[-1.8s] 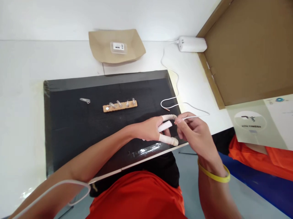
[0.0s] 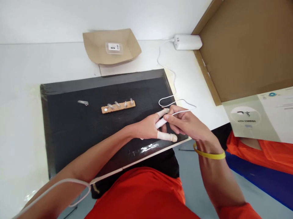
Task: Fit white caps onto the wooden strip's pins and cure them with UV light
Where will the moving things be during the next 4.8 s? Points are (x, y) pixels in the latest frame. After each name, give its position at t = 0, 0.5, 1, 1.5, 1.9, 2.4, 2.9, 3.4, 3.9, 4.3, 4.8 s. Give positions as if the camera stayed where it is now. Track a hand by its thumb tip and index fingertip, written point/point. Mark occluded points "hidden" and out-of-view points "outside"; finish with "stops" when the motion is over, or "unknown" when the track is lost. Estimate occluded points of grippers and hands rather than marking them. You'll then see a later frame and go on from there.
white corded UV pen lamp: (160, 123) (162, 128) (164, 128) (166, 133) (160, 128) (155, 125) (160, 125) (168, 125) (173, 124) (164, 111) (148, 100)
left hand: (178, 143)/(177, 120) (178, 152)/(177, 124) (179, 154)/(177, 125) (188, 166)/(186, 133) (162, 150)/(158, 116) (131, 101)/(152, 109) (131, 100)/(158, 108) (143, 98)/(153, 96) (66, 112)/(102, 100) (66, 122)/(42, 104) (91, 107)/(86, 105)
right hand: (161, 116)/(170, 121) (165, 119)/(176, 127) (169, 121)/(178, 131) (176, 126)/(178, 131) (177, 125)/(177, 124) (173, 124)/(176, 124) (162, 128)/(164, 118) (155, 129)/(160, 121) (157, 128)/(162, 121) (150, 118)/(154, 111) (136, 109)/(140, 100)

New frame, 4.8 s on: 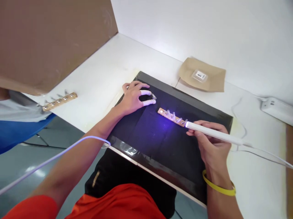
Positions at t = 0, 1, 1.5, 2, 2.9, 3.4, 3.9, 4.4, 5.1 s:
white corded UV pen lamp: (214, 133) (223, 133) (230, 139) (214, 148) (198, 181) (180, 173) (173, 175) (166, 172) (197, 176)
clear nail tip on small metal stand: (153, 97) (160, 102) (166, 128) (169, 139) (170, 137) (170, 138) (170, 137) (170, 137) (167, 138)
left hand: (154, 100)/(152, 96) (160, 103)/(159, 103) (168, 132)/(168, 131) (168, 142)/(170, 139) (171, 140)/(169, 136) (170, 139)/(167, 137) (171, 139)/(167, 136) (171, 138)/(167, 135) (168, 142)/(166, 138)
right hand: (194, 130)/(204, 127) (201, 131)/(214, 126) (207, 138)/(219, 134) (193, 152)/(198, 141) (179, 161)/(191, 162) (168, 156)/(178, 158) (163, 155)/(171, 157) (159, 154)/(165, 155) (179, 161)/(191, 162)

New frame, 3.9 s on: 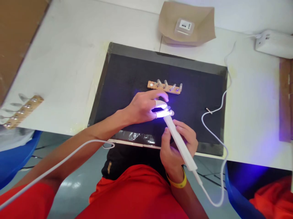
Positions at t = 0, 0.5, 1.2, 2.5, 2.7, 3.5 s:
white corded UV pen lamp: (180, 143) (173, 143) (204, 136) (203, 136) (207, 134) (207, 134)
clear nail tip on small metal stand: (168, 109) (168, 109) (164, 112) (164, 112) (164, 112) (158, 108)
left hand: (169, 111)/(164, 109) (169, 110)/(164, 109) (167, 115)/(164, 112) (160, 121)/(166, 106) (159, 120)/(159, 107) (158, 111)/(162, 105)
right hand: (165, 129)/(174, 127) (161, 129)/(166, 127) (182, 128)/(195, 125) (183, 128)/(194, 125) stops

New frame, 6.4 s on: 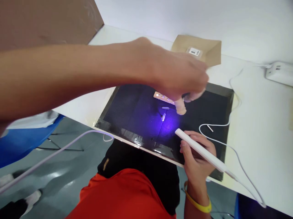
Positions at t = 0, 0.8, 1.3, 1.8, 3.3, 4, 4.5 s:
white corded UV pen lamp: (201, 150) (218, 120) (211, 117) (203, 121) (207, 120) (195, 124) (199, 122)
left hand: (179, 92)/(186, 87) (159, 109)/(159, 104) (163, 108)/(162, 107) (160, 110)/(162, 105) (154, 109)/(157, 106) (158, 109)/(153, 110) (150, 105)/(148, 102)
right hand: (180, 141)/(189, 137) (191, 119)/(201, 109) (187, 118)/(193, 110) (183, 124)/(187, 115) (186, 122)/(190, 115) (180, 128)/(179, 121) (182, 125)/(183, 118)

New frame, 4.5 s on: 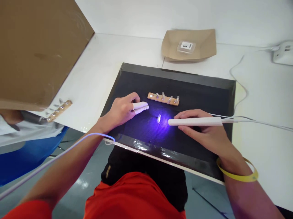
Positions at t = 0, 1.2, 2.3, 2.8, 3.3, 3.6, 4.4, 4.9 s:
thin transparent nail cap: hidden (138, 111) (137, 112) (137, 112) (137, 113) (145, 103) (154, 94) hidden
left hand: (144, 107)/(143, 104) (139, 113)/(141, 106) (139, 114)/(136, 110) (138, 117)/(137, 111) (140, 116)/(137, 112) (149, 107)/(146, 102) (154, 92)/(155, 93) (155, 94)/(156, 91)
right hand: (178, 126)/(178, 118) (176, 125)/(177, 118) (175, 120)/(177, 114) (177, 122)/(181, 116) (176, 122)/(181, 116) stops

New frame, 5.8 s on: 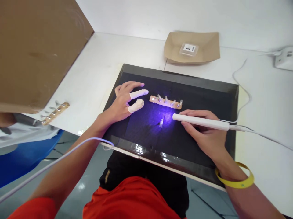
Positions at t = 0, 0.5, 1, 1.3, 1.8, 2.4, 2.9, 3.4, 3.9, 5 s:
white corded UV pen lamp: (201, 122) (199, 123) (196, 126) (195, 127) (195, 127) (196, 125) (195, 127) (196, 126) (195, 126) (195, 124)
left hand: (144, 100)/(148, 94) (154, 87)/(159, 78) (153, 83)/(155, 75) (151, 83)/(153, 74) (150, 84)/(150, 73) (150, 82)/(150, 74) (152, 82)/(150, 72) (155, 84)/(145, 71) (147, 76)/(134, 56) (144, 74)/(136, 54)
right hand: (181, 120)/(186, 115) (179, 123)/(184, 118) (177, 127)/(181, 121) (177, 129)/(180, 123) (176, 128)/(179, 122) (177, 126)/(180, 120) (177, 128)/(180, 121) (178, 127)/(181, 121) (177, 127)/(180, 121) (178, 125)/(182, 120)

